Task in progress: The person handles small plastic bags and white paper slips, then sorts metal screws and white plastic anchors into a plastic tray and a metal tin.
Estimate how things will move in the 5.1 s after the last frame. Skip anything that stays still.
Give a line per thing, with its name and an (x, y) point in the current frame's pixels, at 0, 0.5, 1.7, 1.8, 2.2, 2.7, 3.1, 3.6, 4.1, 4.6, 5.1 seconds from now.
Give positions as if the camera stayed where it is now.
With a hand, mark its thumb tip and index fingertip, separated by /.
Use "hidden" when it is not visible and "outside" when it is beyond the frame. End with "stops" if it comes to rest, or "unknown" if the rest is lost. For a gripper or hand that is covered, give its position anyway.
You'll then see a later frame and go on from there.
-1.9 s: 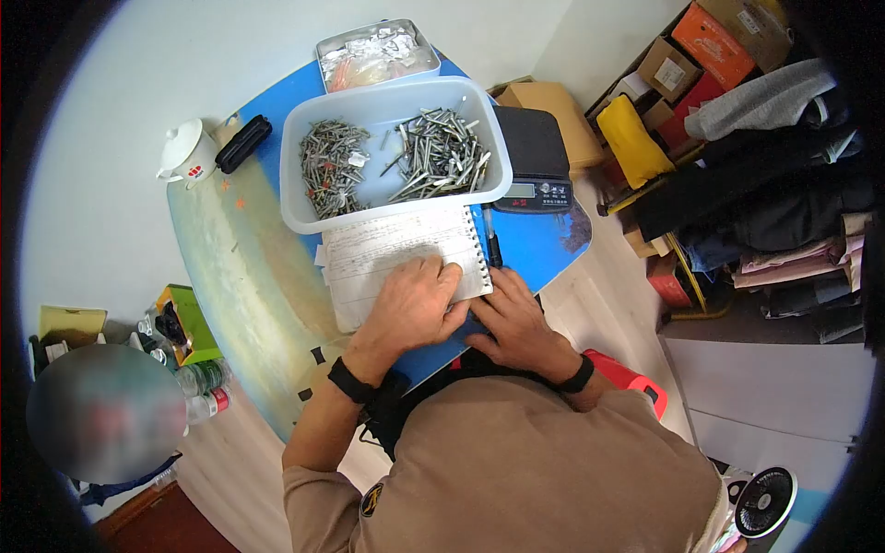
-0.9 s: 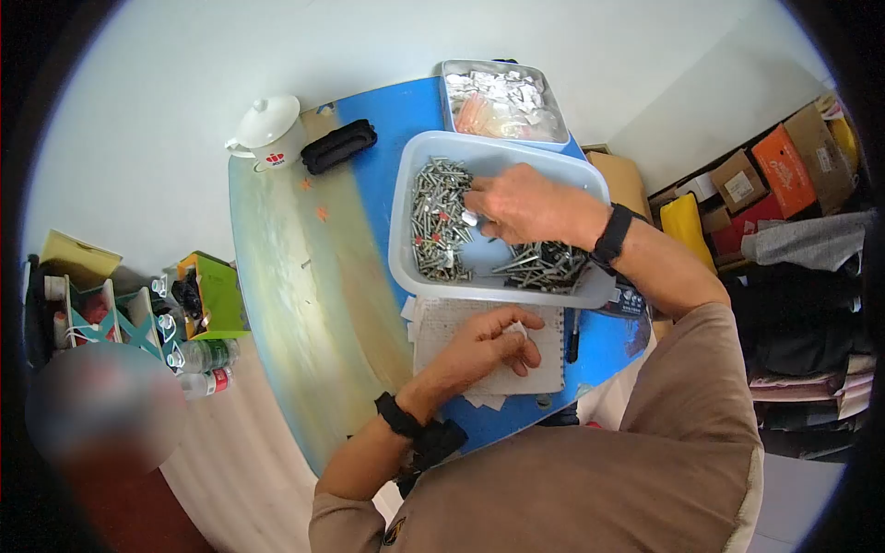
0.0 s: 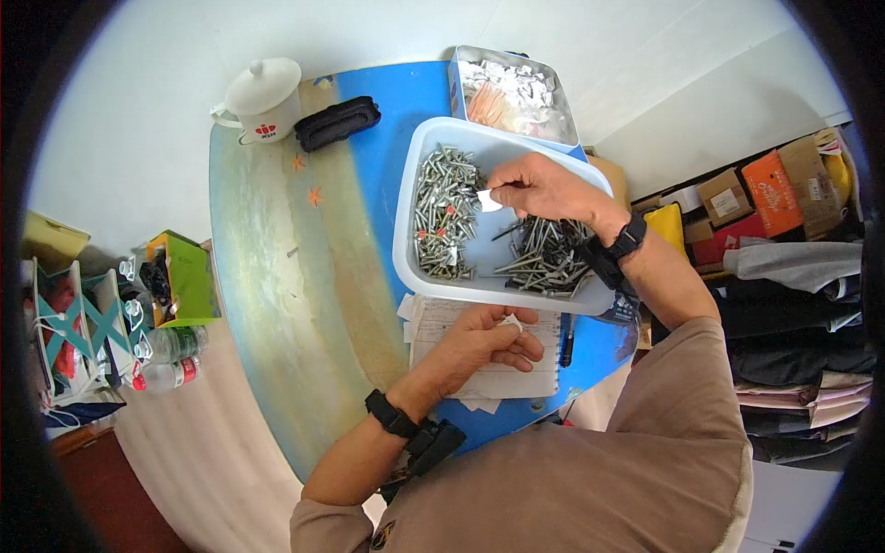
small white paper slip: (488, 200) (518, 338) hidden hidden hidden hidden hidden hidden hidden hidden hidden
small white paper slip: (452, 256) (452, 256) (451, 259) (450, 259) (459, 244) (501, 269) hidden hidden hidden hidden hidden
small white paper slip: hidden hidden hidden hidden hidden hidden hidden hidden (452, 215) (488, 224) (509, 305)
left hand: (521, 325)/(533, 321) (501, 307)/(532, 313) (506, 314)/(527, 317) (506, 314)/(526, 317) (503, 311)/(527, 316) (503, 311)/(530, 317) (509, 333)/(537, 329) (507, 319)/(532, 319) stops
right hand: (498, 199)/(497, 203) (537, 333)/(543, 325) (471, 257)/(464, 243) (470, 261)/(462, 249) (477, 241)/(472, 238) (509, 264)/(511, 268) (513, 326)/(512, 323) (459, 211)/(434, 198) (464, 210)/(442, 202) (488, 223)/(478, 217) (519, 293)/(508, 287)

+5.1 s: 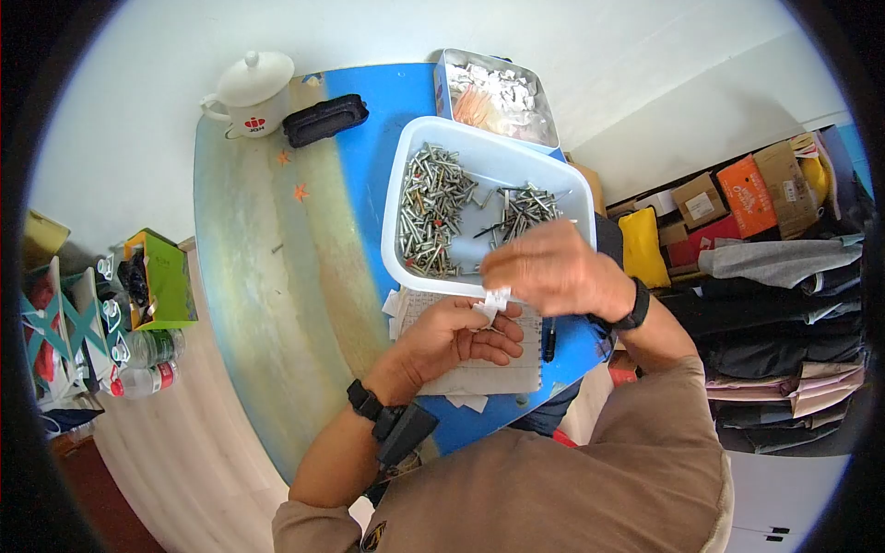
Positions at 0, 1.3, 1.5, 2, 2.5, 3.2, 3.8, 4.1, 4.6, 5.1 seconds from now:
small white paper slip: hidden hidden hidden (442, 168) (458, 191) (491, 238) hidden hidden hidden hidden
left hand: (489, 316)/(516, 314) (508, 324)/(520, 271) (506, 322)/(516, 268) (505, 320)/(515, 269) (506, 319)/(515, 270) (500, 300)/(523, 313) (514, 312)/(529, 319) (517, 319)/(532, 319) (482, 323)/(505, 272) (483, 317)/(504, 274)
right hand: (507, 286)/(497, 279) (491, 191)/(454, 189) (498, 186)/(461, 183) (465, 167)/(452, 157) (457, 169)/(463, 172) (516, 242)/(516, 235) (542, 338)/(535, 326) (539, 275)/(511, 266) (485, 192)/(450, 183) (479, 220)/(438, 215)

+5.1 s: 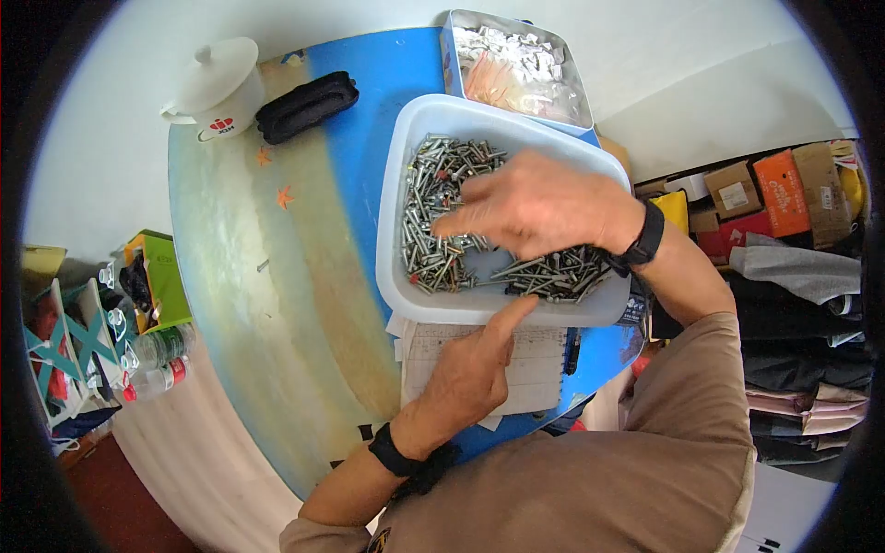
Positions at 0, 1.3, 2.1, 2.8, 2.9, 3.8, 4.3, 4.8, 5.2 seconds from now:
small white paper slip: hidden hidden (472, 182) (504, 267) (506, 298) (511, 332) (521, 329) (519, 326) (509, 322)
left hand: (498, 342)/(524, 296) (495, 343)/(526, 294) (509, 338)/(527, 297) (496, 321)/(492, 297) (502, 323)/(496, 302) (510, 336)/(515, 357) (514, 332)/(518, 326) (512, 328)/(519, 323) (507, 322)/(526, 325)
right hand: (496, 231)/(445, 227) (485, 208)/(469, 197) (477, 190)/(470, 179) (514, 280)/(470, 233) (509, 311)/(464, 253) (524, 343)/(481, 311) (454, 238)/(432, 237) (446, 232)/(444, 226) (488, 230)/(484, 225)

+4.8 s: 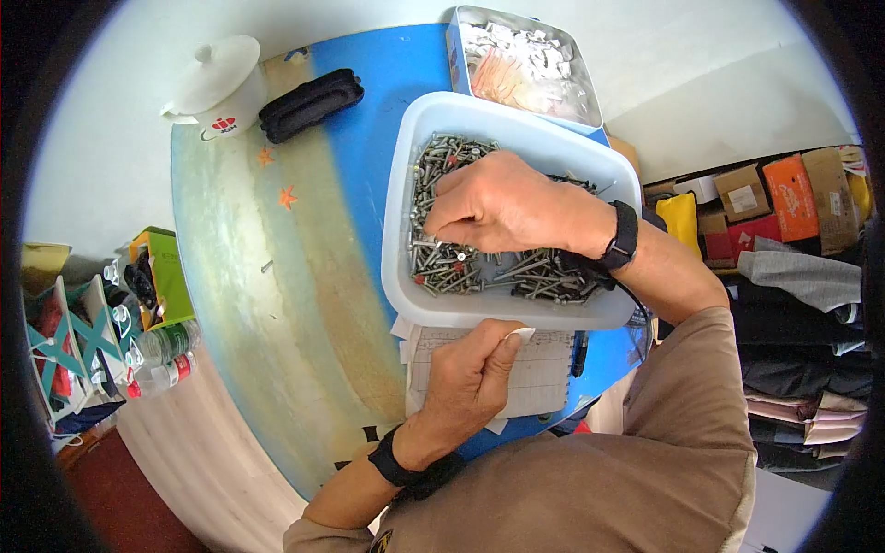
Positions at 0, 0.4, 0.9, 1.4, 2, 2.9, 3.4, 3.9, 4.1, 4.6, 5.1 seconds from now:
small white paper slips: hidden hidden hidden hidden hidden (549, 392) (546, 392) (544, 390) (546, 391) (545, 414) (544, 440)
crumpled white paper slip: hidden (480, 241) (541, 355) (582, 405) (580, 423) (583, 398) (558, 396) (552, 394) (557, 401) hidden hidden
left hand: (517, 335)/(524, 330) (512, 330)/(531, 332) (507, 344)/(522, 373) (579, 410)/(570, 428) (576, 427)/(568, 421) (546, 405)/(539, 401) (543, 403)/(532, 399) (543, 404)/(532, 399) (543, 405)/(533, 399) (544, 411)/(545, 398) (558, 422)/(584, 418)
right hand: (451, 236)/(449, 229) (494, 236)/(490, 231) (562, 337)/(549, 344) (614, 410)/(613, 375) (583, 423)/(586, 420) (586, 396)/(589, 398) (565, 400)/(565, 380) (557, 395)/(558, 380) (570, 402)/(573, 384) (543, 430)/(550, 415) (595, 473)/(600, 462)

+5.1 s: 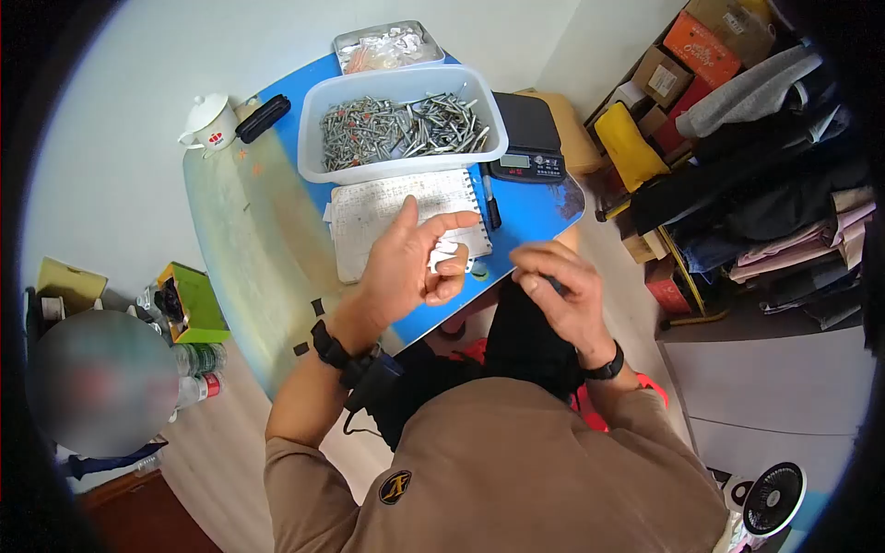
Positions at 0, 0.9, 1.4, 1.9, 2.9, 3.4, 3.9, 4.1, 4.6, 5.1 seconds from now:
small white paper slips: (444, 253) (435, 279) (443, 267) hidden hidden hidden hidden hidden hidden hidden
crumpled white paper slip: hidden (527, 266) (530, 277) (490, 279) (493, 140) (402, 33) (394, 30) hidden hidden hidden
left hand: (411, 196)/(476, 224) (449, 358)/(446, 314) (488, 343)/(463, 283) (484, 319)/(462, 270) (414, 279)/(423, 255) (358, 46)/(381, 49) (236, 53)/(264, 43) (274, 61)/(283, 56) (313, 107)/(309, 94) (320, 114)/(308, 96)
right hand: (522, 282)/(517, 262) (534, 261)/(528, 262) (534, 273)/(534, 273) (496, 278)/(495, 274) (499, 133)/(497, 131) (402, 27)/(403, 31) (394, 24)/(402, 31) (391, 20)/(391, 12) (393, 101)/(383, 96) (343, 115)/(343, 112)

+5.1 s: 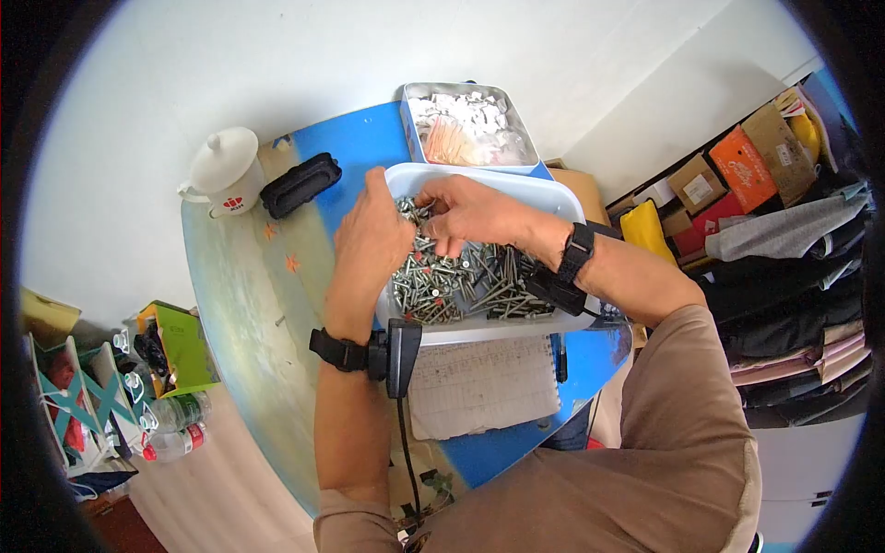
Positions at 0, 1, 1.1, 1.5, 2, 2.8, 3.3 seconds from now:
right hand: (429, 231)/(421, 215) (495, 271)/(510, 260) (497, 273)/(512, 264) (500, 271)/(509, 263) (496, 267)/(500, 252) (497, 259)/(490, 238) (491, 261)/(478, 238)

